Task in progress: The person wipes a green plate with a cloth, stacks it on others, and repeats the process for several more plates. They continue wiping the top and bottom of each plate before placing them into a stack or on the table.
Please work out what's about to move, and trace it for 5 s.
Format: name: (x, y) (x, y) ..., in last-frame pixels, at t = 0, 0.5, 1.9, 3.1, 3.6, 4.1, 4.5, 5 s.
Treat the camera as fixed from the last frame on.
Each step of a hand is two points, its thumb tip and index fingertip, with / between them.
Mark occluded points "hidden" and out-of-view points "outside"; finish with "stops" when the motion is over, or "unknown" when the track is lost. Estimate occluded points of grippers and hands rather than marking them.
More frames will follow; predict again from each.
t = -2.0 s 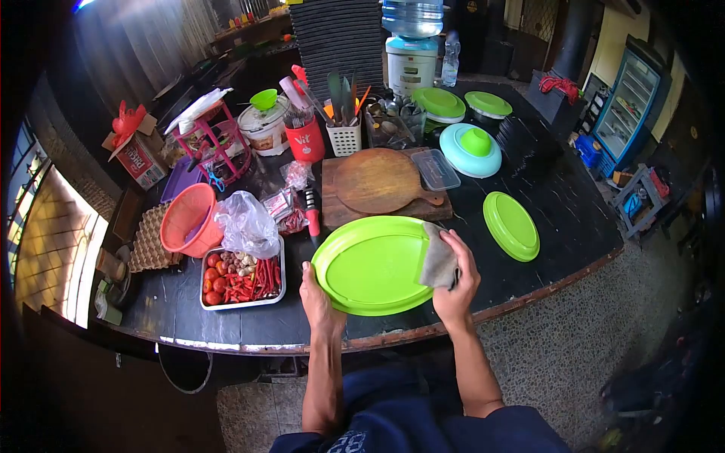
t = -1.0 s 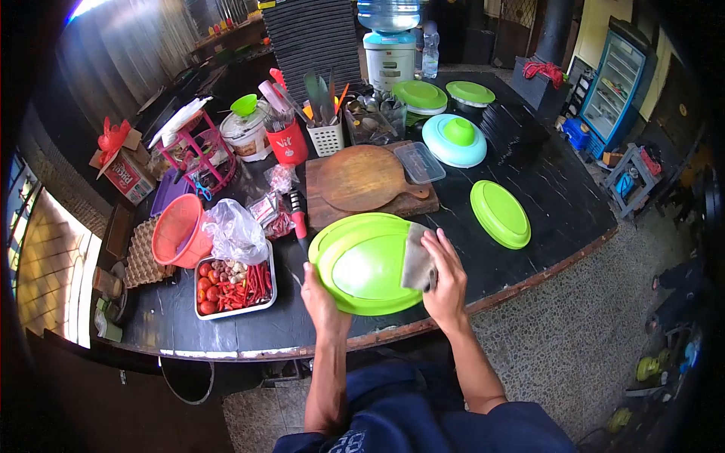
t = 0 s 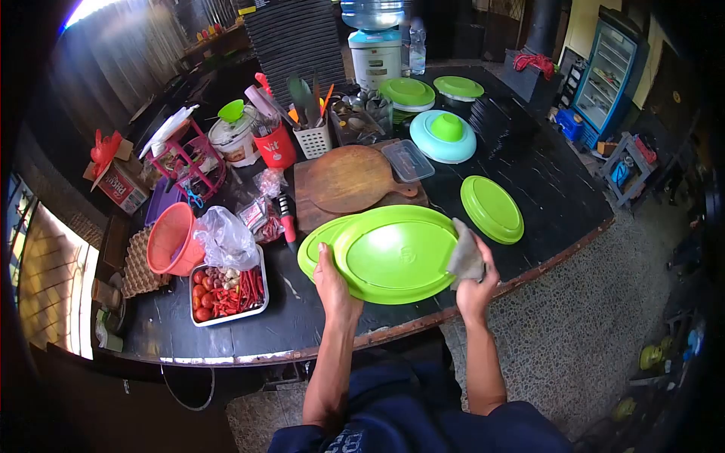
grey cloth: (466, 255) (518, 286) (523, 274) (406, 229) (392, 234) (349, 290) (398, 244) (346, 290)
green oval plate: (397, 255) (483, 250) (491, 208) stops
green oval plate: (331, 242) (331, 242) (331, 242) (347, 247) (371, 261) (364, 236) (368, 255) (354, 254)
left hand: (321, 243)/(345, 232) (452, 203)/(450, 215) (406, 224)/(398, 208) (303, 251)/(301, 253) (314, 248)/(335, 242) (292, 254)/(316, 243) (300, 262)/(320, 249) (284, 266)/(306, 255)
right hand: (467, 257)/(473, 234) (523, 274)/(526, 273) (538, 267)/(534, 265) (402, 234)/(405, 230) (401, 245)/(397, 221) (354, 301)/(335, 283) (416, 253)/(406, 223) (354, 305)/(335, 286)

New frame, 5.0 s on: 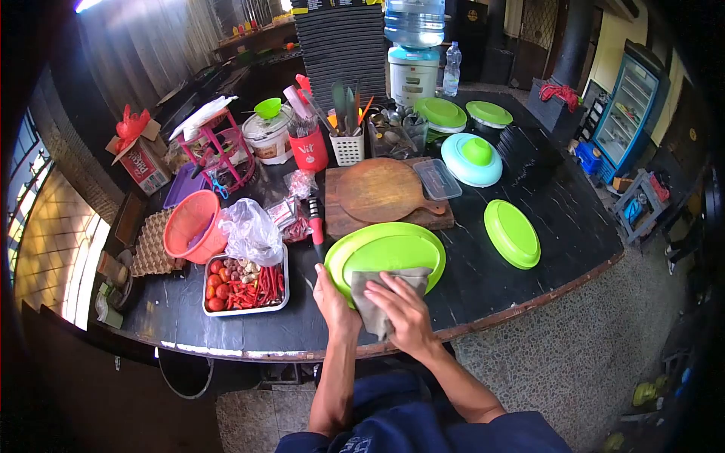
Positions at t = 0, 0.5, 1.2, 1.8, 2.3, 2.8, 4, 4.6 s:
grey cloth: (379, 294) (413, 260) (414, 278) (375, 288) (414, 292) (419, 265) (406, 265) (443, 253)
green oval plate: (384, 263) (396, 272) (374, 266) (411, 273) (385, 263) (401, 279) (392, 279) (388, 280)
left hand: (319, 265)/(341, 258) (332, 267)/(353, 258) (305, 270)/(329, 260) (330, 272)/(351, 263) (313, 270)/(336, 259) (336, 265)/(359, 258) (332, 265)/(355, 259) (326, 269)/(349, 263)
right hand: (385, 310)/(370, 289) (419, 270)/(410, 242) (425, 286)/(421, 261) (368, 305)/(353, 282) (410, 300)/(410, 280) (428, 270)/(421, 243) (419, 266)/(413, 237) (443, 265)/(442, 244)

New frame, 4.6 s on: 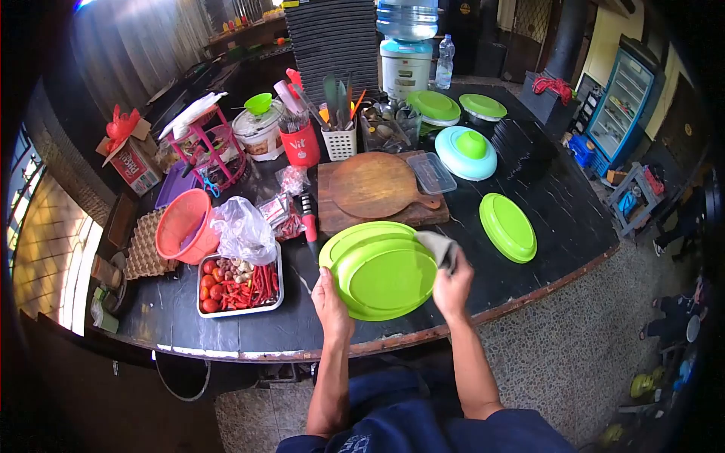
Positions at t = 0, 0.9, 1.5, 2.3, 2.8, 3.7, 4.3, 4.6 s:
grey cloth: (439, 249) (369, 302) (444, 253) (427, 285) (520, 294) (534, 255) (524, 283) (466, 253)
green oval plate: (384, 279) (364, 258) (376, 263) (391, 270) (475, 267) (512, 223) stops
left hand: (320, 268)/(344, 261) (290, 274)/(314, 261) (299, 268)/(323, 259) (318, 264)/(343, 259) (437, 221)/(452, 234) (510, 223)/(497, 201) (453, 231)/(451, 216) (336, 258)/(317, 247)
right hand: (440, 261)/(439, 240) (369, 321)/(354, 309) (444, 257)/(449, 236) (436, 288)/(432, 269) (523, 286)/(523, 277) (541, 252)/(543, 245) (538, 274)/(534, 275) (468, 246)/(462, 247)

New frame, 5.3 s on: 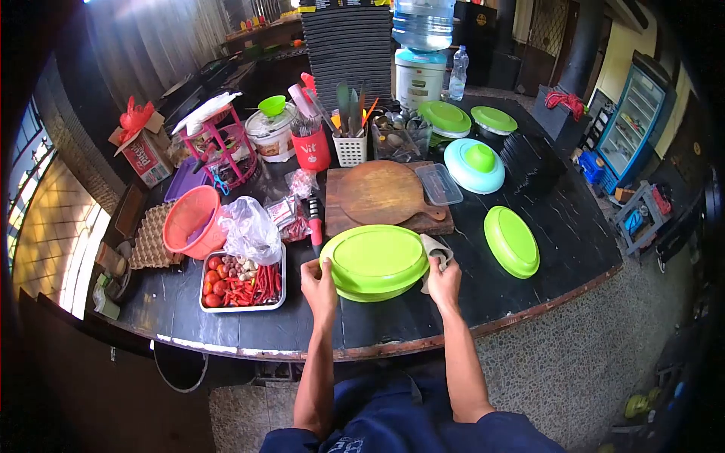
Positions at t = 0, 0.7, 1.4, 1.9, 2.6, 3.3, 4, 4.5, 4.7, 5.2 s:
grey cloth: (436, 255) (387, 258) (359, 288) (407, 261) (395, 289) (361, 282) (408, 281) (378, 276) (353, 295) (397, 276)
green oval plate: (374, 258) (395, 283) (375, 257) (370, 270) (360, 267) (392, 287) (365, 274) (393, 291) (393, 289) (362, 276)
left hand: (325, 258)/(324, 261) (342, 268)/(359, 256) (305, 261)/(329, 251) (309, 270)/(331, 259) (289, 272)/(313, 259) (329, 275)/(350, 267) (293, 274)/(320, 258) (323, 274)/(347, 265) (313, 277)/(339, 267) (293, 275)/(318, 261)
right hand: (433, 254)/(437, 252) (394, 267)/(388, 244) (353, 312)/(341, 294) (416, 270)/(413, 245) (405, 292)/(395, 274) (363, 294)/(350, 272) (412, 287)/(416, 266) (384, 282)/(369, 256) (355, 312)/(338, 290) (412, 286)/(404, 261)

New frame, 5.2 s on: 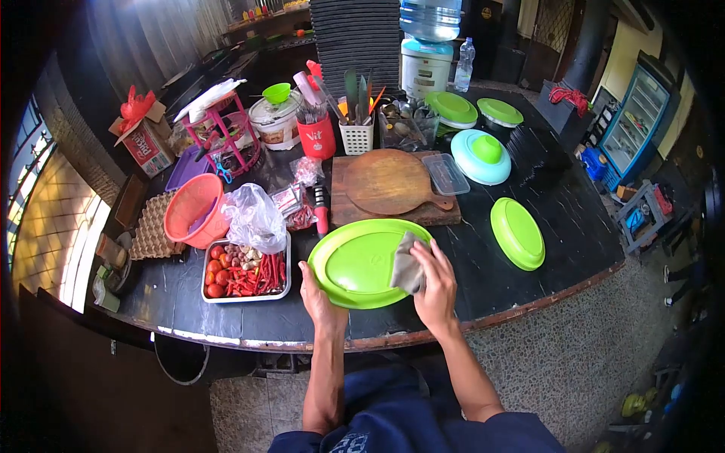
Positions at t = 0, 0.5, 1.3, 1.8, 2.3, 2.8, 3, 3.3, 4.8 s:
grey cloth: (408, 265) (367, 294) (441, 247) (403, 273) (421, 273) (482, 281) (503, 297) (531, 300) (573, 296)
green oval plate: (370, 265) (369, 258) (372, 265) (412, 276) (389, 266) (425, 287) (452, 286) (497, 264) (528, 230)
left hand: (301, 264)/(326, 249) (295, 264)/(320, 253) (303, 263)/(324, 253) (358, 263)/(376, 258) (321, 259)/(342, 252) (362, 254)/(378, 253) (397, 244)/(411, 245) (460, 231)/(468, 231) (520, 238)/(496, 229)
right hand: (422, 276)/(415, 249) (369, 308)/(353, 292) (441, 248)/(437, 240) (415, 284)/(409, 253) (430, 281)/(417, 261) (477, 281)/(472, 273) (503, 291)/(499, 283) (529, 292)/(528, 286) (580, 287)/(579, 291)

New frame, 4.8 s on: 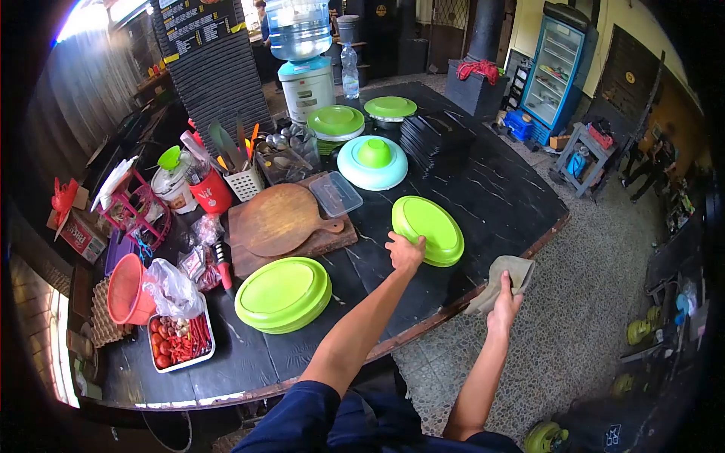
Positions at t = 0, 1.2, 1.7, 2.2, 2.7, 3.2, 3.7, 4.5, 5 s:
grey cloth: (503, 281) (325, 279) (320, 283) (327, 285) (279, 288) (246, 334) (292, 311) (289, 316) (258, 343)
green oval plate: (427, 229) (413, 237) stops
green oval plate: (281, 291) (285, 290) (283, 290) (282, 292) (294, 306) (291, 302) (274, 305) (268, 315) (284, 313)
left hand: (423, 238)/(395, 236) (243, 304)/(234, 306) (242, 302)/(231, 304) (223, 298)/(238, 293) (227, 305)/(245, 295) (211, 312)/(231, 306) (202, 319)/(220, 309) (194, 328)/(213, 318) (210, 323)/(230, 315)
right hand: (506, 271)/(511, 272) (328, 277)/(327, 266) (326, 288)/(322, 270) (330, 289)/(327, 272) (297, 296)/(279, 273) (247, 351)/(226, 337) (310, 315)/(292, 293) (308, 318)/(285, 297) (263, 355)/(240, 338)

